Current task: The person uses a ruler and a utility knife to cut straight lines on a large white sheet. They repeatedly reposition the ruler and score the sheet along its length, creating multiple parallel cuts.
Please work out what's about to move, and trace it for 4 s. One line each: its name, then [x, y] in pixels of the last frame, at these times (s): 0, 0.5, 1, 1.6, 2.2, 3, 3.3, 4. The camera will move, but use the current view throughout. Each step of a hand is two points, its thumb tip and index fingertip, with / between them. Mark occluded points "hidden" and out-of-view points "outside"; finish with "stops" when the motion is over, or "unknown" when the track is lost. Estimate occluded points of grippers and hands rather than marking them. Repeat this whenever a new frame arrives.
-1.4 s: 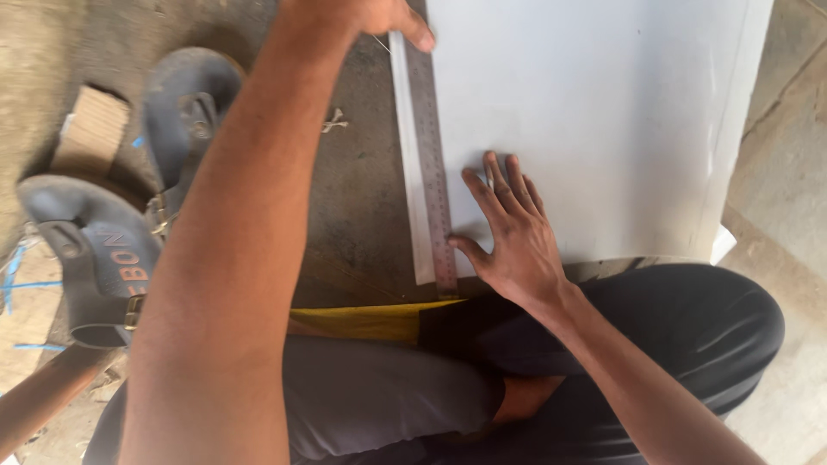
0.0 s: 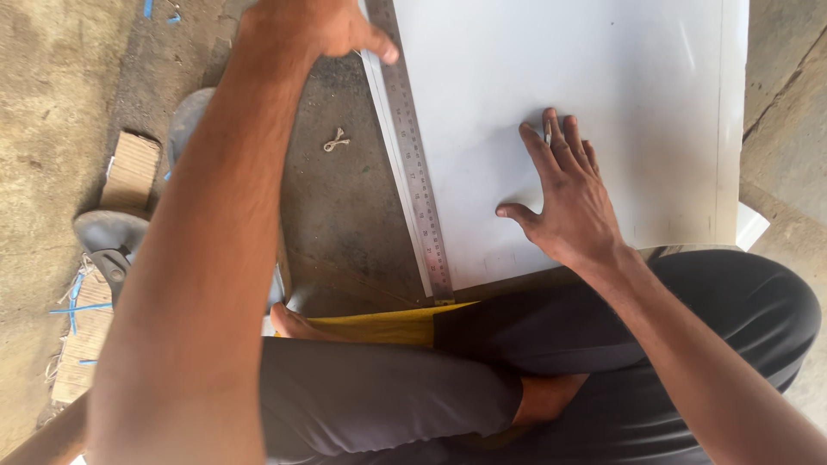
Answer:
long steel ruler: [393, 62] [408, 96] [409, 100] [413, 104] [413, 94] [406, 80] stops
short pencil: [548, 132] [502, 197] [496, 194] [497, 193] [500, 181] stops
right hand: [498, 213]/[528, 126] [468, 286]/[485, 185] [464, 287]/[485, 186] [465, 285]/[485, 186] [470, 274]/[487, 172] [465, 272]/[482, 168] stops

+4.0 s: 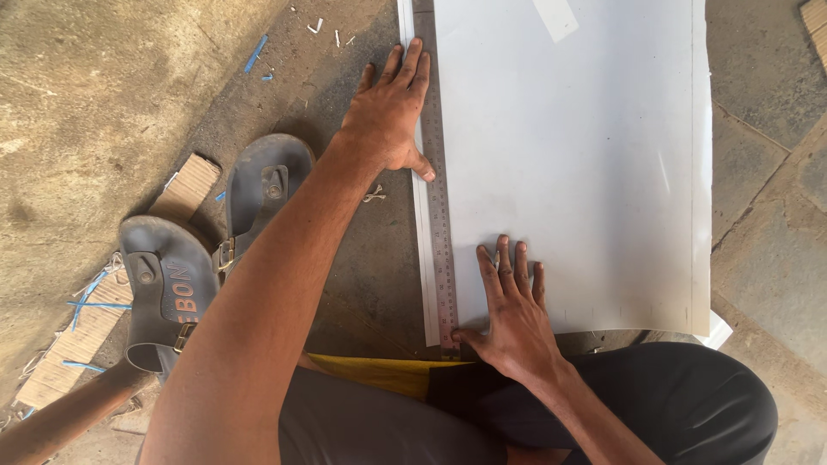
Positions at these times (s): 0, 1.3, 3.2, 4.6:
long steel ruler: [434, 163] [437, 176] [439, 184] [438, 168]
left hand: [427, 187]/[422, 56] [437, 183]/[413, 121] [440, 179]/[407, 87] [437, 193]/[430, 49]
right hand: [458, 337]/[485, 246] [459, 353]/[482, 260] stops

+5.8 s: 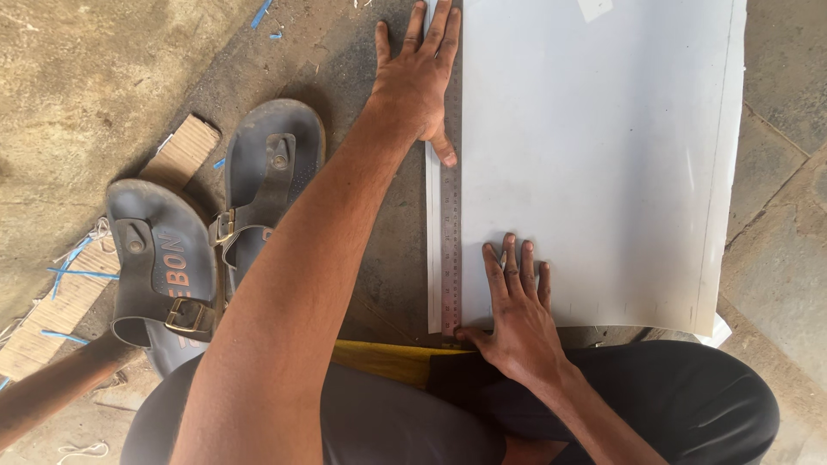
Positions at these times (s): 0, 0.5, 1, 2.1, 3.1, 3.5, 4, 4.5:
left hand: [448, 168]/[453, 15] [446, 167]/[453, 13] [446, 166]/[452, 16] [451, 158]/[419, 105] unknown

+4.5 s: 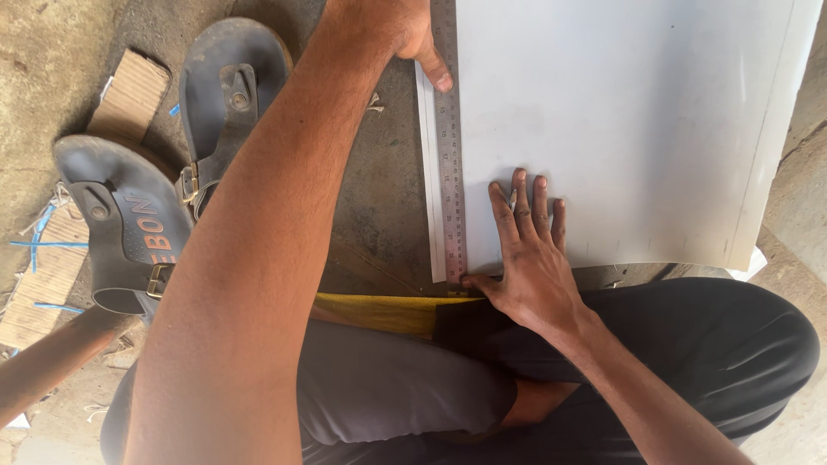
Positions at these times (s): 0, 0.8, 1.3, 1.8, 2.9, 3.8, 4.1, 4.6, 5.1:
short pencil: [513, 196] [510, 196] [508, 196] [509, 197] [506, 196] [506, 195] [507, 194] [512, 194] [578, 96]
left hand: [447, 84]/[403, 29] [442, 93]/outside [440, 98]/outside unknown
right hand: [468, 284]/[501, 187] [464, 282]/[495, 184] [464, 279]/[492, 180] [467, 282]/[495, 183] [464, 280]/[492, 182] [462, 281]/[492, 182] [463, 282]/[493, 180] [468, 286]/[500, 179] [560, 84]/[549, 59]

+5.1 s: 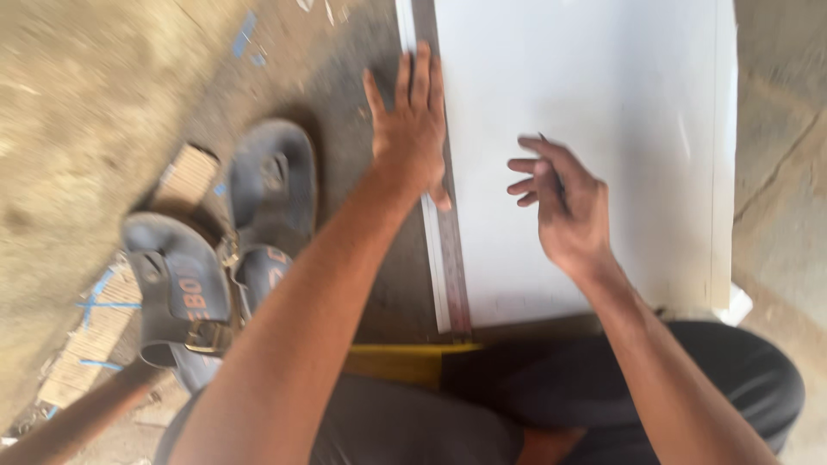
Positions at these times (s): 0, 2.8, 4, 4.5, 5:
long steel ruler: [443, 161] [448, 224] [447, 233] [446, 202] [446, 172]
short pencil: [553, 168] [513, 250] [458, 350] [554, 307] [567, 89]
right hand: [536, 159]/[526, 139] [472, 330]/[499, 251] [457, 397]/[455, 347] [546, 328]/[538, 313] [544, 84]/[541, 81]

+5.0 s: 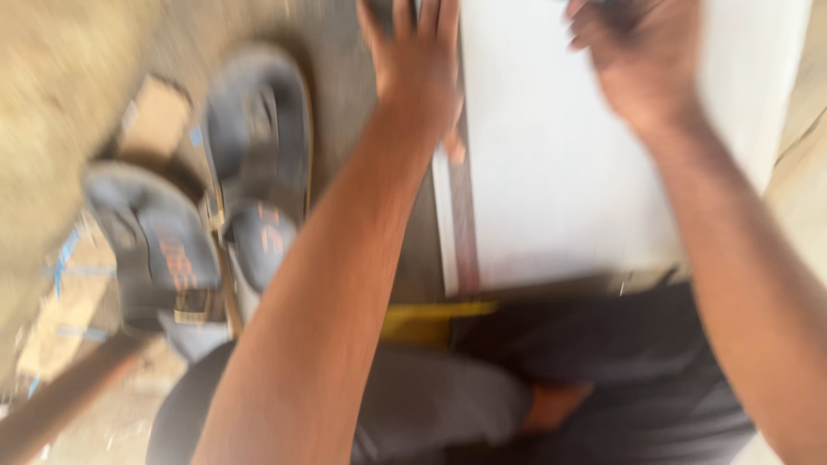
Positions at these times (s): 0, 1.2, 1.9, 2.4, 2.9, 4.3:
short pencil: [607, 15] hidden hidden outside outside [487, 230]

